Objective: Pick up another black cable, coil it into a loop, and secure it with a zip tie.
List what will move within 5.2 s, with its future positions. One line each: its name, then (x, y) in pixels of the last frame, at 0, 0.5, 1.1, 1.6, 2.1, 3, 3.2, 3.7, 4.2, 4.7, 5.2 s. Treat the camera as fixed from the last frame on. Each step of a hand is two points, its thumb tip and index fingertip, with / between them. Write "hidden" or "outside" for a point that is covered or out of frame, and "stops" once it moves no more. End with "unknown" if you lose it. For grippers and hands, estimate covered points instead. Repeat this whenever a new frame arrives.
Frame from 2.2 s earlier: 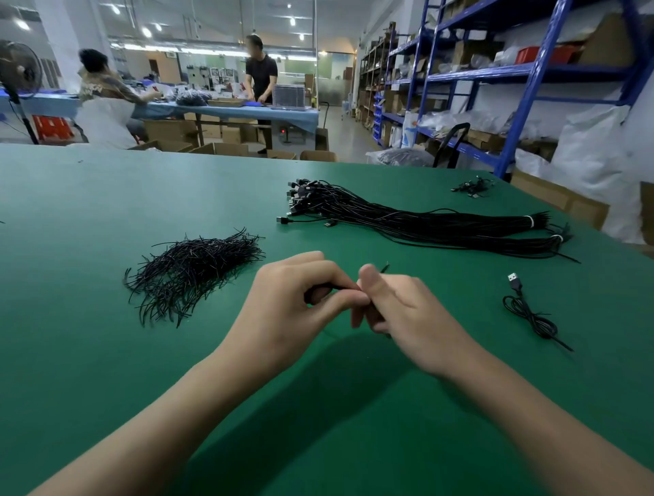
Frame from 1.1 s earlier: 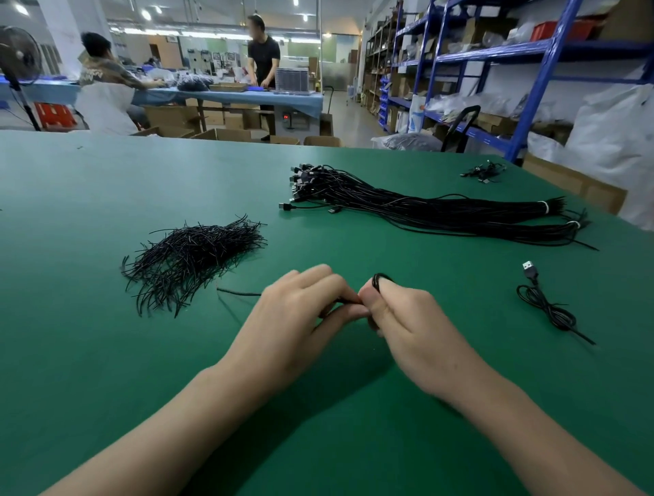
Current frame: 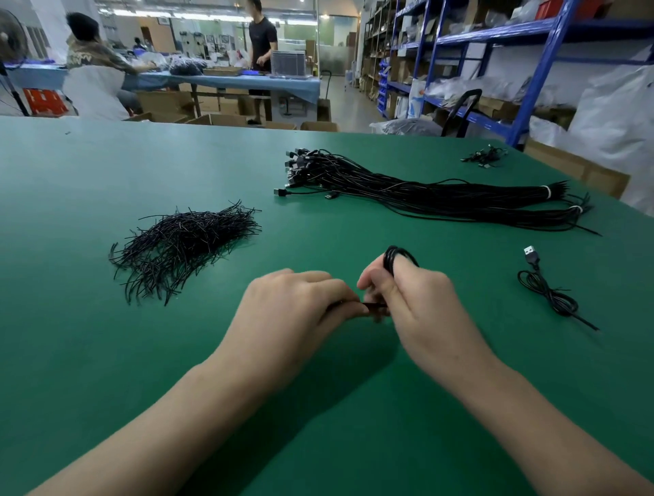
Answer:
black USB cable: (388, 286) (357, 317) (362, 333) (358, 315) (378, 341) (379, 280) (370, 281) (365, 280) (365, 290) (357, 288) (365, 294)
left hand: (369, 308)/(355, 307) (349, 304)/(359, 298) (352, 330)/(347, 321) (344, 308)/(342, 301) (354, 310)/(350, 308) (357, 273)/(363, 275) (384, 265)/(388, 281) (363, 254)/(369, 278) (366, 260)/(373, 286) (363, 265)/(361, 289) (365, 267)/(366, 298)
right hand: (376, 264)/(367, 291) (345, 320)/(361, 357) (348, 324)/(354, 355) (354, 304)/(367, 307) (366, 322)/(355, 360) (368, 270)/(371, 302) (376, 277)/(370, 292) (353, 283)/(339, 284) (356, 284)/(358, 313) (352, 290)/(336, 303) (356, 288)/(348, 314)

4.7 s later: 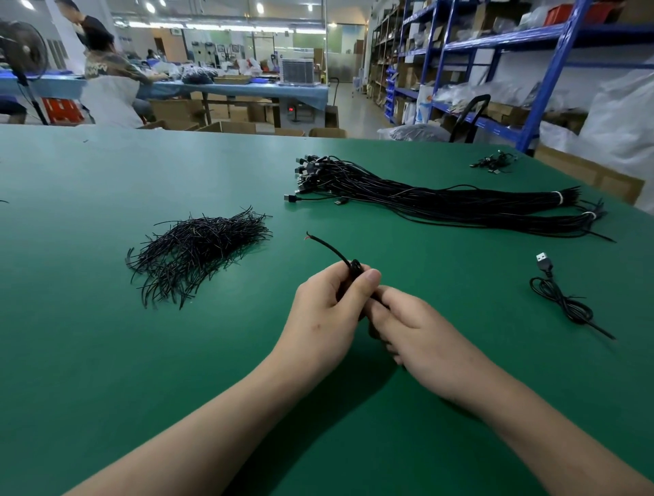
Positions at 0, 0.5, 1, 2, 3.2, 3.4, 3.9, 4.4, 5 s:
black USB cable: (368, 295) (376, 300) (335, 253) (409, 287) (373, 303) (374, 301) (391, 314) stops
left hand: (374, 272)/(372, 295) (376, 274)/(377, 305) (339, 238)/(347, 246) (354, 257)/(376, 244) (367, 256)/(376, 275) (370, 259)/(384, 271) (233, 238)/(205, 259) (203, 228)/(186, 244) (206, 213)/(197, 215)
right hand: (363, 297)/(347, 308) (367, 295)/(360, 320) (409, 252)/(401, 262) (405, 258)/(394, 291) (367, 286)/(358, 317) (366, 284)/(368, 315) (377, 286)/(377, 314) stops

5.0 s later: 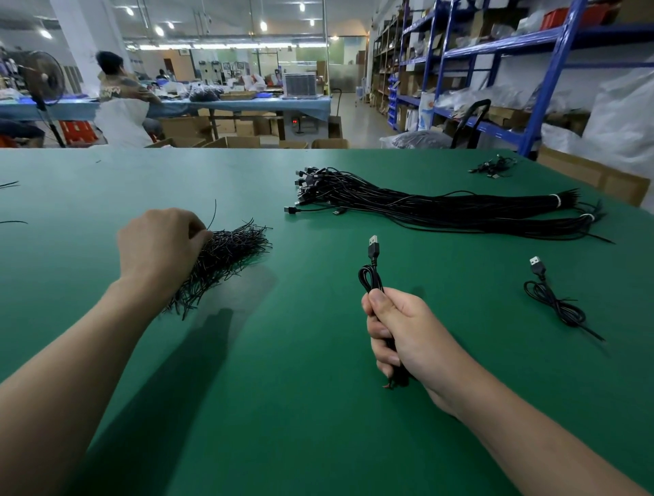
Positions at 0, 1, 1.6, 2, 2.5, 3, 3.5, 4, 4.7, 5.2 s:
black USB cable: (383, 319) (371, 297) (367, 303) (361, 304) (360, 312) (367, 310) (351, 304) (353, 296) (357, 299) (346, 298)
black twist tie: (209, 223) (372, 283) (365, 290) (361, 293) (367, 300) (373, 302) (358, 293) (362, 293) (364, 294) (351, 286)
left hand: (206, 228)/(199, 230) (360, 307)/(370, 292) (350, 303)/(365, 292) (348, 309)/(354, 299) (359, 314)/(357, 307) (360, 311)/(368, 294) (353, 298)/(352, 310) (347, 297)/(356, 300) (353, 303)/(369, 299) (344, 292)/(357, 300)
right hand: (370, 292)/(367, 319) (367, 289)/(366, 318) (359, 305)/(356, 326) (356, 306)/(347, 328) (356, 318)/(341, 321) (354, 313)/(333, 325) (346, 311)/(328, 328) (356, 299)/(352, 330) (355, 301)/(347, 331) (352, 301)/(333, 322)

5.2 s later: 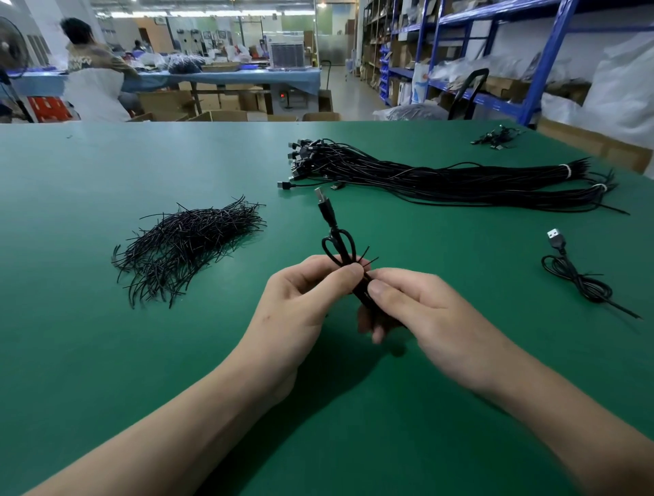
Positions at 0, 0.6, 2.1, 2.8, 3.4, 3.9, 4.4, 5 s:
black USB cable: (358, 278) (360, 277) (369, 290) (365, 282) (373, 294) (369, 287) (364, 279) (364, 289)
black twist tie: (364, 264) (372, 266) (378, 289) (379, 283) (389, 292) (385, 286) (374, 278) (376, 290)
left hand: (356, 272)/(370, 280) (363, 277)/(374, 277) (368, 292)/(385, 278) (366, 281)/(376, 287) (385, 294)/(401, 295) (379, 290)/(387, 289) (367, 282)/(377, 271) (370, 292)/(380, 278)
right hand: (366, 281)/(345, 306) (374, 273)/(376, 282) (375, 299)/(381, 311) (379, 282)/(385, 299) (390, 291)/(384, 297) (387, 276)/(398, 311) (377, 279)/(370, 294) (371, 282)/(374, 319)

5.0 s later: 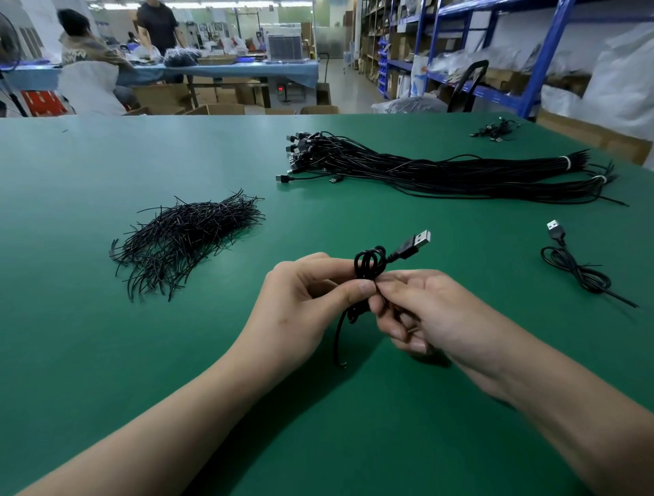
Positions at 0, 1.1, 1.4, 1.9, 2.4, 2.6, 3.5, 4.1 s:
black USB cable: (365, 281) (366, 273) (364, 276) (361, 278) (362, 275) (382, 270) (374, 279) (360, 279)
black twist tie: (376, 282) (380, 275) (377, 275) (372, 275) (371, 271) (388, 265) (381, 268) (368, 272)
left hand: (371, 284)/(381, 270) (368, 273)/(376, 276) (368, 277)/(374, 277) (368, 280)/(365, 283) (358, 262)/(350, 236) (363, 285)/(375, 248) (372, 287)/(380, 256) (362, 256)/(356, 255)
right hand: (371, 274)/(375, 311) (379, 270)/(391, 301) (379, 270)/(387, 302) (372, 269)/(376, 297) (371, 267)/(383, 294) (386, 259)/(399, 285) (380, 271)/(373, 293) (370, 272)/(381, 294)

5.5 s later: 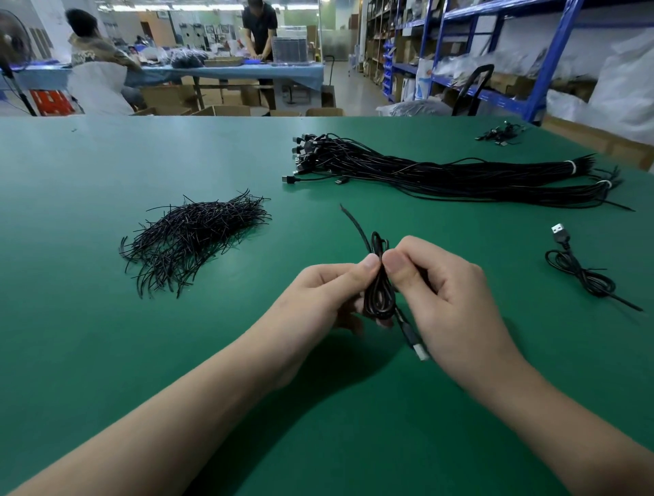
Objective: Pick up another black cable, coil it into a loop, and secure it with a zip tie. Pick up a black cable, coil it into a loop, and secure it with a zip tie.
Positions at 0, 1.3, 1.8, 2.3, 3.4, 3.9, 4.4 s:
black USB cable: (379, 278) (373, 279) (457, 248) (567, 263) hidden hidden hidden
black twist tie: (383, 263) (384, 268) (460, 248) hidden hidden hidden hidden
left hand: (378, 258)/(388, 300) (372, 252)/(374, 294) (343, 243)/(364, 285) (367, 256)/(369, 292) (338, 185)/(334, 181) (331, 185)/(338, 181) (319, 183)/(324, 169)
right hand: (387, 250)/(406, 292) (399, 244)/(393, 288) (436, 251)/(453, 252) (528, 223)/(555, 233) (429, 189)/(460, 165) (356, 154)/(385, 158) (370, 173)/(380, 166)

